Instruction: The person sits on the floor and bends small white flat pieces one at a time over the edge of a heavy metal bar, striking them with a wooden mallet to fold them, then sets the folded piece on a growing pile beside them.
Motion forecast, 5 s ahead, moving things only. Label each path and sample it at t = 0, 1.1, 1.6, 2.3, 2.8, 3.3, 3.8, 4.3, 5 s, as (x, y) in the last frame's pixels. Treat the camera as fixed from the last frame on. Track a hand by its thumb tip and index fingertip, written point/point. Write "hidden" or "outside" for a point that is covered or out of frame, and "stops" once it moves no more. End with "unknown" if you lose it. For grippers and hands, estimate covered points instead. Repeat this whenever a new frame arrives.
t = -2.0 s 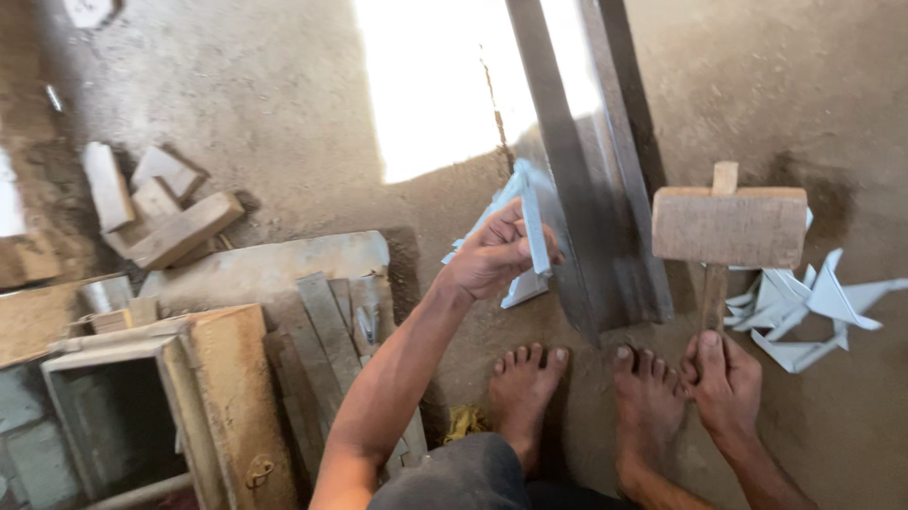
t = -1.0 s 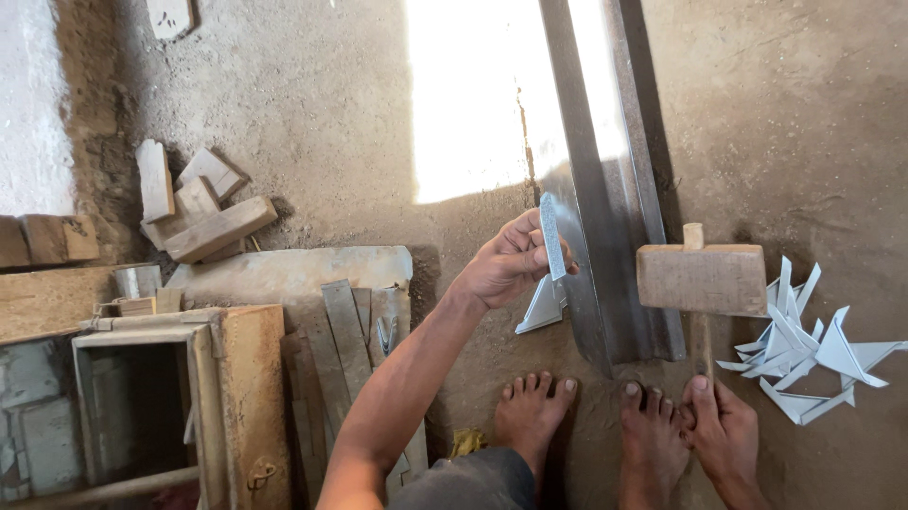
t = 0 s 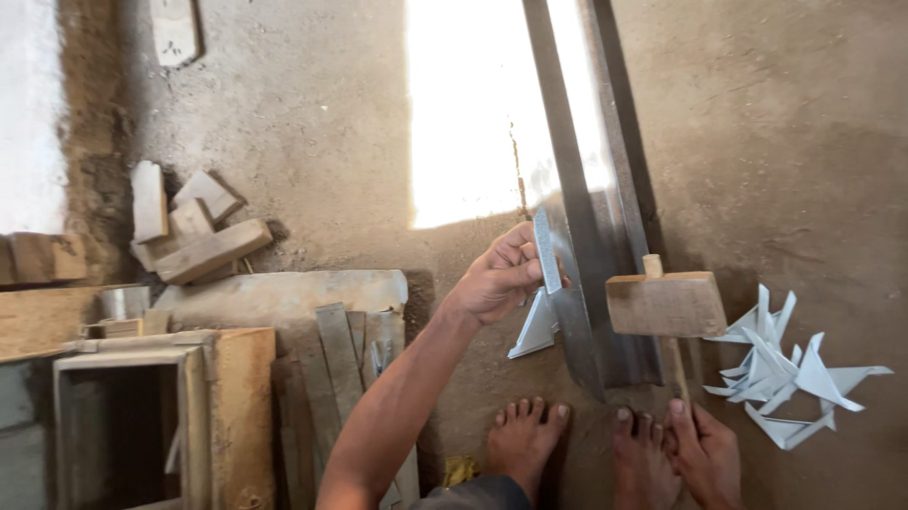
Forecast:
wooden mallet: (664, 306) (664, 309) outside (704, 273) (764, 301) (744, 269) (687, 287) (691, 302) (691, 301)
white triangular sheet piece: (546, 252) (572, 290) (577, 282) (575, 284) (653, 266) (627, 274) (618, 272) (631, 281) (575, 308)
left hand: (539, 265)/(547, 244) (569, 288)/(565, 285) (574, 287)/(562, 281) (573, 285)/(559, 286) (615, 267)/(629, 252) (614, 254)/(606, 249) (611, 252)/(611, 251) (614, 255)/(623, 252) (574, 314)/(574, 313)
right hand: (676, 402)/(667, 430) (675, 407)/(668, 437) (814, 455)/(764, 433) (680, 360)/(660, 379) (741, 399)/(733, 398) (730, 383)/(717, 365) (708, 398)/(701, 387) (713, 396)/(746, 369) (732, 385)/(757, 350)

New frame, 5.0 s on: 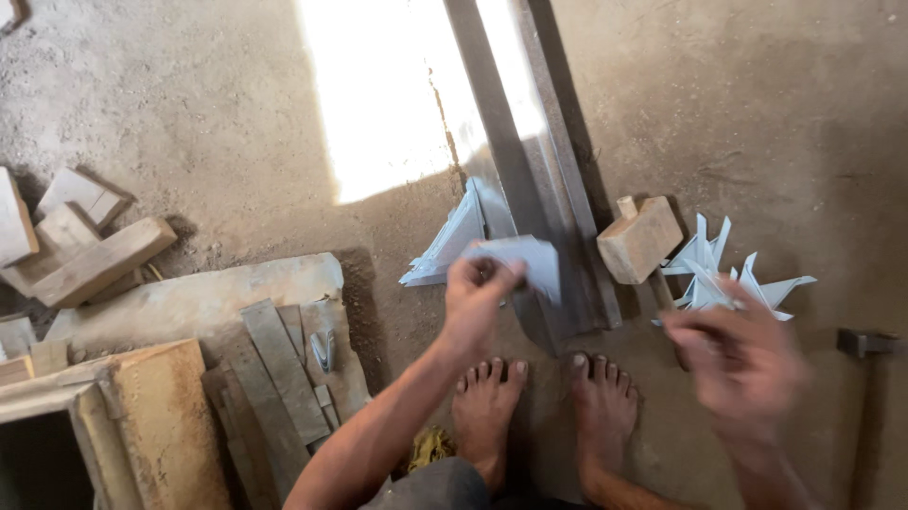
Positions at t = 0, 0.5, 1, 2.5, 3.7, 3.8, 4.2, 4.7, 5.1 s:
wooden mallet: (638, 241) (638, 241) (640, 235) (583, 202) (868, 247) (849, 377) (811, 228) (739, 169) (675, 178)
white triangular sheet piece: (522, 262) (502, 234) (497, 220) stops
left hand: (521, 269)/(522, 267) (486, 227)/(496, 227) (480, 213)/(479, 212) (483, 210)/(481, 213) (505, 222)/(485, 195) (508, 223)/(486, 199) (510, 220)/(489, 203) (510, 219)/(488, 200) (509, 225)/(485, 194)
right hand: (683, 323)/(705, 284) (702, 275)/(678, 266) (668, 316)/(691, 312) (617, 305)/(621, 317) (856, 367)/(756, 363) (861, 395)/(747, 364) (714, 312)/(656, 320) (675, 291)/(635, 310) (618, 286)/(605, 309)

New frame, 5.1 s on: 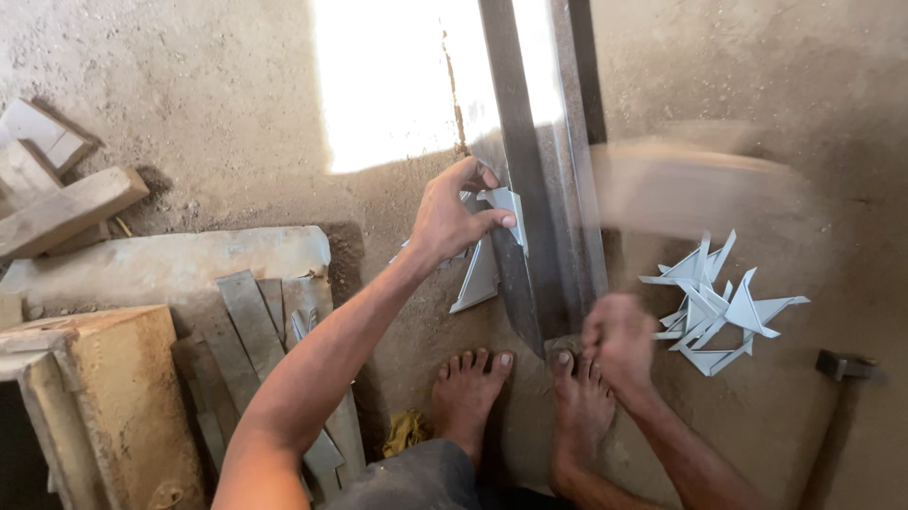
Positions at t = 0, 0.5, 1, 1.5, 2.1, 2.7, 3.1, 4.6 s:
wooden mallet: (695, 195) (707, 210) (755, 262) (691, 235) (749, 300) (594, 262) (633, 263) (830, 389)
white triangular sheet piece: (506, 214) (599, 211) (584, 232) (582, 232) (619, 278) (665, 336) stops
white triangular sheet piece: hidden hidden hidden hidden hidden (454, 219) (503, 259) (504, 258)
left hand: (515, 225)/(493, 188) (577, 251)/(590, 226) (562, 266)/(565, 242) (561, 268)/(562, 244) (562, 286)/(582, 269) (440, 238)/(443, 224) (505, 265)/(506, 234) (504, 256)/(508, 235)
right hand: (618, 300)/(601, 320) (679, 316)/(661, 309) (686, 342)/(675, 322) (666, 338)/(657, 325) (679, 380)/(658, 360) (596, 354)/(591, 348) (631, 358)/(633, 348) (740, 445)/(705, 412)

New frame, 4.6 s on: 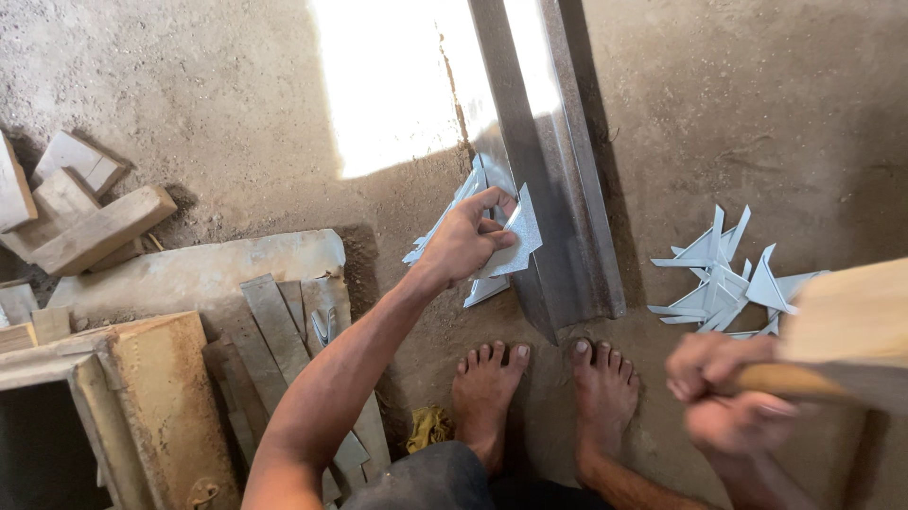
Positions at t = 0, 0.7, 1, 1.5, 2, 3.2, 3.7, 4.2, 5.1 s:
wooden mallet: (851, 333) (780, 197) (712, 173) (772, 202) (704, 207) (693, 221) (648, 233) (648, 233) (625, 259)
white triangular sheet piece: (515, 238) (519, 230) (521, 226) (521, 223) (599, 224) (576, 204) (557, 231) (536, 262) (501, 208)
left hand: (515, 236)/(517, 215) (516, 233)/(508, 223) (517, 234)/(506, 227) (515, 231)/(501, 230) (561, 225)/(559, 215) (559, 190)/(558, 181) (558, 305)/(586, 280) (526, 260)/(520, 263) (489, 204)/(487, 200)
right hand: (765, 404)/(728, 375) (689, 318)/(660, 338) (675, 293)/(648, 324) (668, 301)/(628, 331) (675, 315)/(664, 316) (660, 333)/(648, 323) (634, 346)/(655, 308) (614, 312)/(641, 274) (624, 328)/(635, 334)

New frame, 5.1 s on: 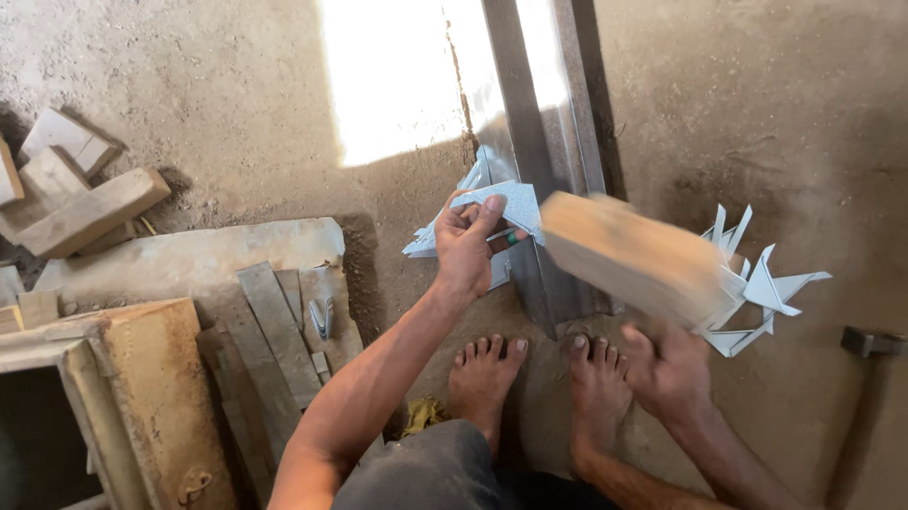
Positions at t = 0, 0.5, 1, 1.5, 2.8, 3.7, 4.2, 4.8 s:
wooden mallet: (631, 259) (670, 199) (765, 174) (865, 267) (781, 190) (682, 187) (698, 230) (789, 241)
white triangular sheet piece: (508, 204) (511, 206) (514, 205) (515, 201) (520, 198) (597, 205) (597, 212) (655, 244)
left hand: (496, 199)/(494, 196) (499, 197)/(497, 197) (499, 194)/(501, 196) (500, 193)/(506, 193) (527, 201)/(505, 180) (567, 239)/(577, 209) (568, 243)/(574, 217) (600, 285)/(628, 258)
right hand: (630, 328)/(640, 335) (669, 311)/(656, 318) (687, 308)/(653, 313) (697, 321)/(662, 319) (674, 287)/(630, 303) (672, 302)/(663, 291) (677, 319)/(691, 295) (716, 339)/(708, 316)

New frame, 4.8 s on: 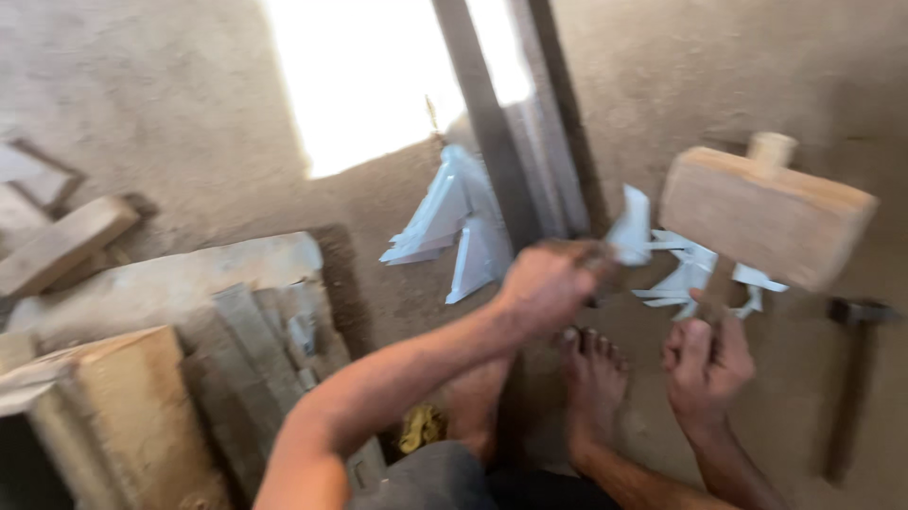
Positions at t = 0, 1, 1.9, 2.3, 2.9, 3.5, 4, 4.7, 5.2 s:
wooden mallet: (763, 218) (644, 236) (598, 169) (708, 264) (765, 225) (721, 156) (587, 204) (726, 194) (688, 195)
white triangular sheet piece: (631, 231) hidden hidden hidden (640, 268) stops
white triangular sheet piece: hidden (489, 241) (490, 234) (493, 233) (493, 230) (494, 224) (497, 219) (556, 190) (558, 192)
left hand: (579, 277)/(604, 247) (485, 246)/(488, 215) (491, 231)/(490, 210) (490, 233)/(490, 214) (492, 230)/(489, 217) (491, 230)/(477, 223) (499, 222)/(483, 225) (546, 176)/(521, 160) (532, 172)/(523, 173)
right hand: (698, 322)/(689, 298) (628, 325)/(628, 314) (613, 282)/(615, 295) (614, 315)/(616, 297) (667, 319)/(636, 323) (664, 281)/(631, 305) (588, 298)/(589, 322) (674, 301)/(652, 306) (657, 306)/(643, 320)

